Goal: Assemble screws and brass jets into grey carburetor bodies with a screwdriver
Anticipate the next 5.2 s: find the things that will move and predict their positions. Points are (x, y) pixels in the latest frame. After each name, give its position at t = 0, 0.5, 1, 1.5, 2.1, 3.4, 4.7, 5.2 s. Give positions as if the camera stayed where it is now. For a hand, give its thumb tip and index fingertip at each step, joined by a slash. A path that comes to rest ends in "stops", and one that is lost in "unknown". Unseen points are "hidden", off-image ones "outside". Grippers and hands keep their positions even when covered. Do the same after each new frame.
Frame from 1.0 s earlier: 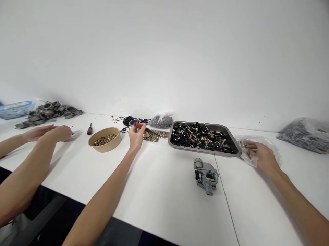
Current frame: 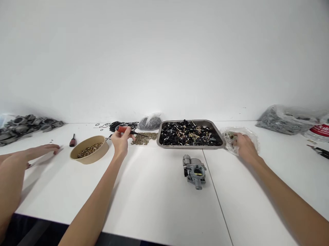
brass valve disc: hidden hidden (221, 135) (204, 150) (200, 168) hidden hidden (193, 174)

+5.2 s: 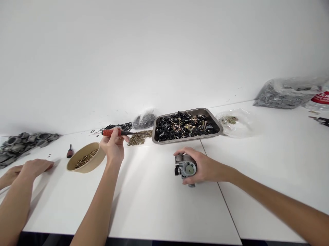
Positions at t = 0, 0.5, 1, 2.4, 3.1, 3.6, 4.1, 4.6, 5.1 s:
red-handled screwdriver: (118, 133) (148, 141) (149, 142) (152, 143) (156, 143) (155, 141) (150, 139) (147, 138) (147, 138)
brass valve disc: hidden hidden hidden hidden hidden hidden hidden (233, 116) (223, 116)
left hand: (119, 128)/(120, 131) (143, 134)/(147, 136) (145, 135)/(148, 137) (149, 139)/(152, 138) (154, 142)/(155, 140) (150, 137)/(153, 137) (144, 136)/(147, 135) (142, 135)/(144, 135) (141, 135)/(144, 134)
right hand: (185, 185)/(175, 156) (181, 155)/(181, 154) (182, 156)/(182, 156) (187, 155)/(187, 156) (191, 153)/(190, 154) (187, 150)/(187, 148) (231, 123)/(231, 124) (235, 115)/(233, 114) (226, 116)/(220, 114)

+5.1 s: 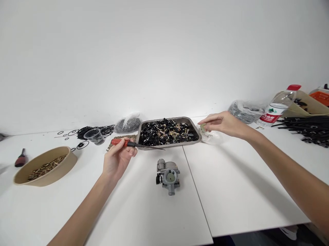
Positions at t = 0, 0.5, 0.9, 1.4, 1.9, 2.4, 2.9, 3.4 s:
red-handled screwdriver: (132, 144) (129, 143) (131, 143) (130, 143) (115, 139) (90, 138) (105, 138) (115, 140)
brass valve disc: (202, 127) (176, 164) (183, 147) (211, 134) stops
left hand: (125, 141)/(128, 140) (123, 140)/(127, 140) (124, 140)/(128, 139) (123, 140)/(127, 139) (111, 135)/(113, 136) (90, 135)/(90, 138) (103, 136)/(106, 136) (112, 137)/(115, 137)
right hand: (204, 127)/(199, 125) (177, 161)/(170, 165) (182, 144)/(179, 146) (205, 128)/(204, 129) (174, 131)/(172, 132) (174, 133)/(172, 134) (160, 134)/(159, 136) (149, 151)/(150, 152)

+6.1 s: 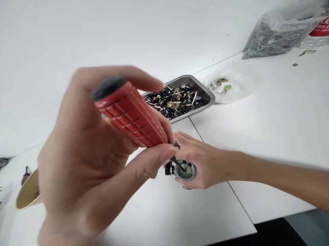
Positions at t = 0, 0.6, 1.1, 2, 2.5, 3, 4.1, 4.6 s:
right hand: (180, 178)/(167, 168) (178, 185)/(163, 176) (177, 191)/(163, 177) (176, 197)/(152, 165) (183, 207)/(155, 155) unknown

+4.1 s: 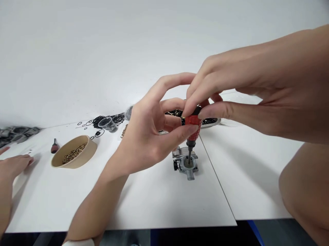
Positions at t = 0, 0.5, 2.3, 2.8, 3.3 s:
left hand: (210, 132)/(203, 80) (205, 131)/(203, 80) (204, 124)/(208, 103) (196, 129)/(213, 105) (204, 127)/(198, 104)
right hand: (204, 109)/(205, 102) (190, 114)/(183, 112) unknown

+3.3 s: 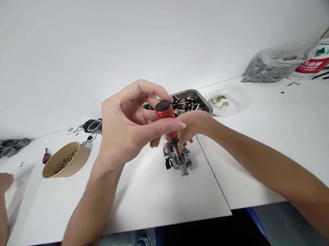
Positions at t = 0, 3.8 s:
red-handled screwdriver: (170, 130) (155, 127)
left hand: (182, 125)/(173, 100) (145, 111)/(153, 100)

